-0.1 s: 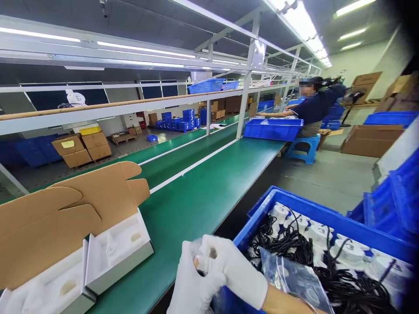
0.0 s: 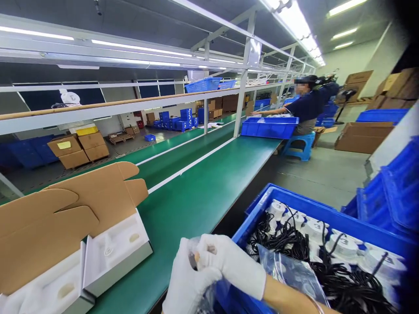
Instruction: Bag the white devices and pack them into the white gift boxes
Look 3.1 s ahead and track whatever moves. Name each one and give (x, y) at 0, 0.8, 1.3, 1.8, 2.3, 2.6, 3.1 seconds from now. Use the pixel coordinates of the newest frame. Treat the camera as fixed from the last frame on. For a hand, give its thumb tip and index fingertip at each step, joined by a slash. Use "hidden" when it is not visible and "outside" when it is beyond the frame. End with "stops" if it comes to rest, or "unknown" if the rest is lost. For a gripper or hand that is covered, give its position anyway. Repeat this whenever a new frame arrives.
clear plastic bag: (202, 272) (200, 249) (152, 263) (89, 280) (48, 294) (51, 287) (83, 260)
white device with red pads and black cable: hidden (278, 207) (243, 201) (188, 192) (110, 225) (105, 242) (126, 238)
left hand: (218, 268)/(202, 259) (186, 230)/(187, 231) unknown
right hand: (191, 255)/(203, 261) (253, 198)/(253, 193) unknown

